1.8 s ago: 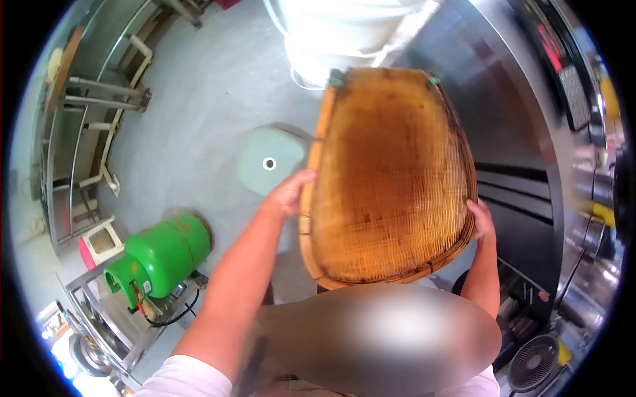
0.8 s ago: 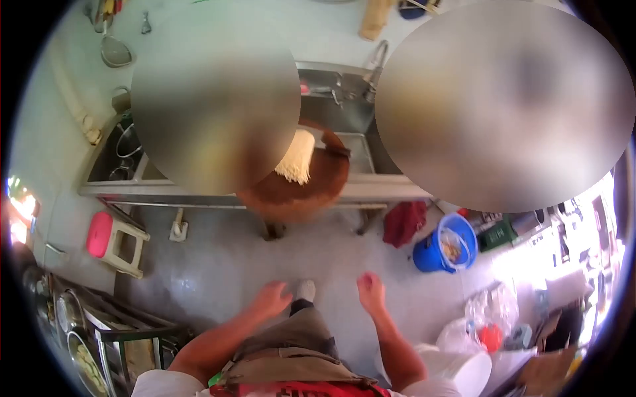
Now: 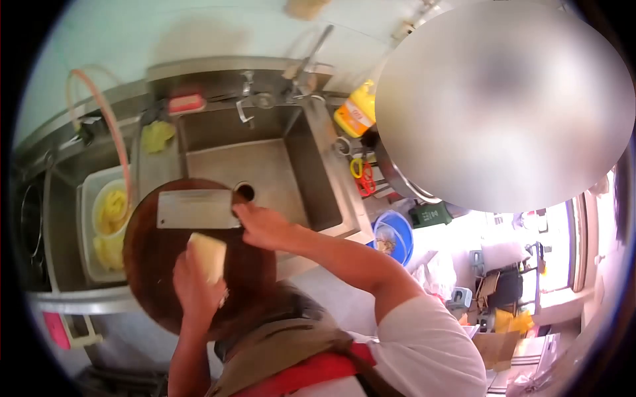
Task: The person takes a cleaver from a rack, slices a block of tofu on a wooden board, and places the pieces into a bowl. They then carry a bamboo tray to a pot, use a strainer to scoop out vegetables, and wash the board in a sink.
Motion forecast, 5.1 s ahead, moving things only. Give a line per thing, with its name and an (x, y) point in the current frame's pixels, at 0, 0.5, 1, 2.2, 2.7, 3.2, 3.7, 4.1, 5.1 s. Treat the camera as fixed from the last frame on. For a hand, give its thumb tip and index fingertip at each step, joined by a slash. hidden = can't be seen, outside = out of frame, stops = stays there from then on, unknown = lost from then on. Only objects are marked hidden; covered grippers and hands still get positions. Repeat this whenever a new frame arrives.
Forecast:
steel cleaver with dark handle: (202, 209) (229, 186) (240, 218) (221, 235) (239, 207) (239, 213) (240, 219) (240, 219) (214, 231)
pale yellow fibrous block (tofu): (207, 263) (208, 246) (208, 247) (204, 247) (206, 238) (209, 234) (209, 234) (209, 234) (203, 242)
left hand: (215, 277)/(193, 244) (229, 251)/(187, 234) (243, 240)/(197, 229) (238, 254)/(191, 246) (220, 236)/(210, 223) (219, 247)/(196, 234) unknown
right hand: (247, 233)/(242, 211) (266, 201)/(276, 208) (272, 222)/(288, 230) (255, 240)/(269, 245) (267, 216)/(281, 223) (271, 221)/(291, 228) (272, 225)/(290, 231) (273, 225)/(292, 230) (250, 241)/(263, 243)

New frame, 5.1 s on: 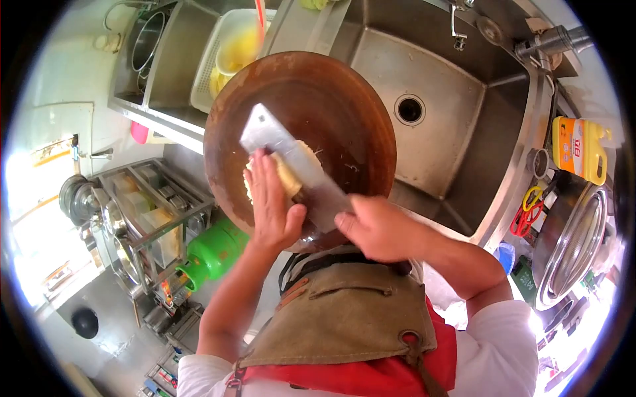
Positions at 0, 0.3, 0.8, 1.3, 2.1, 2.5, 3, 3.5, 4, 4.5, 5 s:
steel cleaver with dark handle: (301, 174) (306, 173) (349, 165) (340, 168) (350, 157) (348, 166) (300, 160) (315, 159) (259, 194) (343, 153) (346, 160)
left hand: (302, 201)/(265, 157) (288, 187)/(271, 158) (298, 182)/(281, 154) (301, 183)/(281, 154) (301, 185)/(279, 156) (302, 185)/(280, 155) (288, 188)/(261, 158) (299, 191)/(269, 157) (272, 214)/(220, 183) (302, 184)/(272, 153) (306, 185)/(277, 153)
right hand: (338, 217)/(355, 225) (340, 216)/(355, 229) (384, 203)/(396, 223) (374, 208)/(383, 221) (383, 200)/(385, 212) (382, 207)/(384, 218) (332, 199)/(347, 213) (346, 198)/(351, 208) (309, 243)/(317, 235) (379, 194)/(380, 205) (381, 199)/(388, 211)

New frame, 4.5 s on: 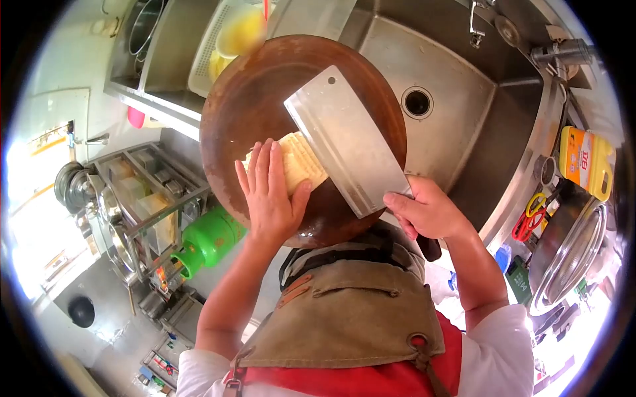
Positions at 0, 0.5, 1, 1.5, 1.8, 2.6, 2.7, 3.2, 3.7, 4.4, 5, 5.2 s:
steel cleaver with dark handle: (352, 149) (354, 156) (286, 162) (348, 141) (353, 147) (267, 178) (297, 154) (354, 143) (352, 148) (307, 148) (357, 129) (354, 139)
left hand: (306, 179)/(274, 145) (309, 180)/(279, 145) (293, 195)/(252, 158) (311, 184)/(280, 149) unknown
right hand: (389, 196)/(388, 206) (389, 200)/(396, 212) (327, 223)/(339, 222) (380, 192)/(387, 204) (388, 192)/(389, 203) (326, 237)/(336, 234) (335, 208)/(337, 208) (389, 186)/(393, 198) (390, 191)/(393, 202) (342, 189)/(353, 201) (387, 178)/(387, 187) (391, 185)/(390, 191)

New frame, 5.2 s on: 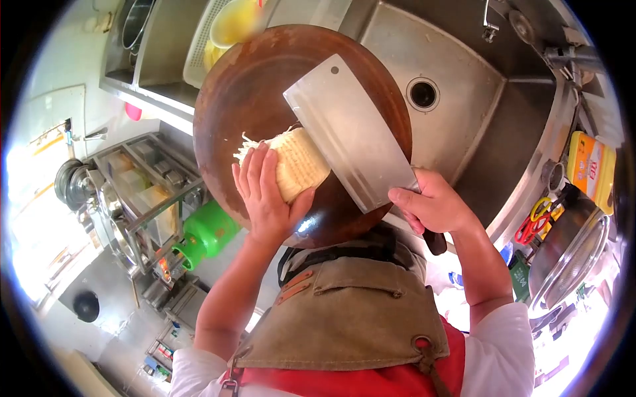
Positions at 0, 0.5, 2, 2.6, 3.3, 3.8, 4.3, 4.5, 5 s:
steel cleaver with dark handle: (354, 140) (352, 148) (352, 144) (353, 146) (291, 145) (352, 127) (347, 139) (350, 140) (340, 141)
left hand: (310, 185)/(272, 151) (309, 187)/(270, 154) (309, 185)/(272, 153) (309, 187)/(273, 154) (303, 196)/(259, 156) (307, 185)/(269, 153) stops
right hand: (393, 192)/(392, 198) (391, 197)/(392, 206) (390, 190)/(392, 201) (391, 193)/(398, 205) (327, 203)/(334, 205) (382, 181)/(387, 194) (386, 187)/(392, 198) (388, 186)/(395, 200) (380, 187)/(385, 201)

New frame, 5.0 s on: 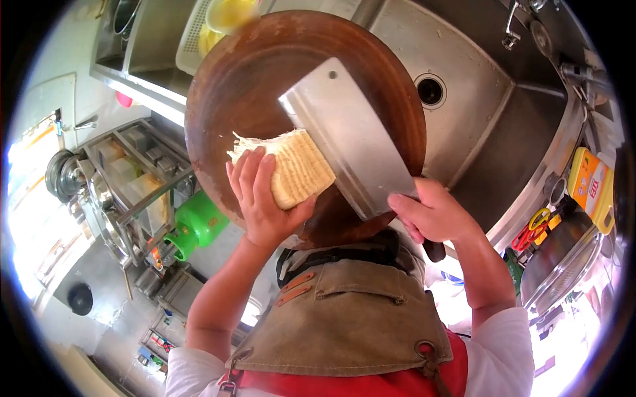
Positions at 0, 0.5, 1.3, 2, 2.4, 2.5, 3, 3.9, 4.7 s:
steel cleaver with dark handle: (351, 145) (297, 142) (358, 141) (273, 157) (359, 131) (357, 135) (352, 137) (308, 144) (319, 143)
pale yellow fibrous block (tofu): (288, 168) (277, 174) (290, 169) (266, 190) (289, 166) (289, 166) (287, 166) (280, 175) (280, 175)
left hand: (311, 192)/(269, 157) (305, 200)/(256, 164) (308, 191)/(266, 158) (292, 221)/(226, 198) (303, 188)/(265, 155) (302, 189)/(264, 155) (303, 189)/(264, 155) (312, 206)/(246, 153) (307, 196)/(258, 151)
right hand: (392, 199)/(396, 212) (335, 206)/(340, 208) (397, 194)/(401, 207) (330, 224)/(332, 218) (395, 185)/(399, 194) (395, 187)/(400, 198) (390, 191)/(394, 203) (345, 207)/(354, 206) (355, 201)/(355, 205)

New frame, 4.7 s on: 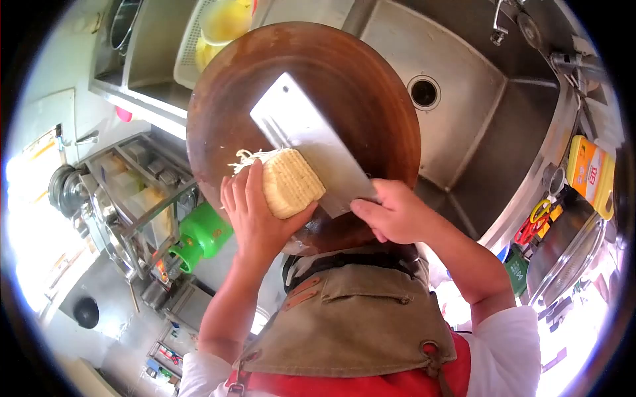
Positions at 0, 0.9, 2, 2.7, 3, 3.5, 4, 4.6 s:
steel cleaver with dark handle: (317, 150) (352, 146) (257, 189) (354, 144) (354, 145) (344, 145) (287, 155) (364, 126)
pale yellow fibrous block (tofu): (281, 183) hidden (269, 195) (291, 175) (291, 174) (289, 175) (280, 185) (290, 171)
right hand: (355, 204)/(356, 208) (387, 187)/(397, 192) (313, 236)/(331, 231) (388, 191)/(402, 198) (388, 192)/(400, 197) (377, 190)/(390, 192) (325, 214)/(344, 212) (395, 197)/(407, 199)

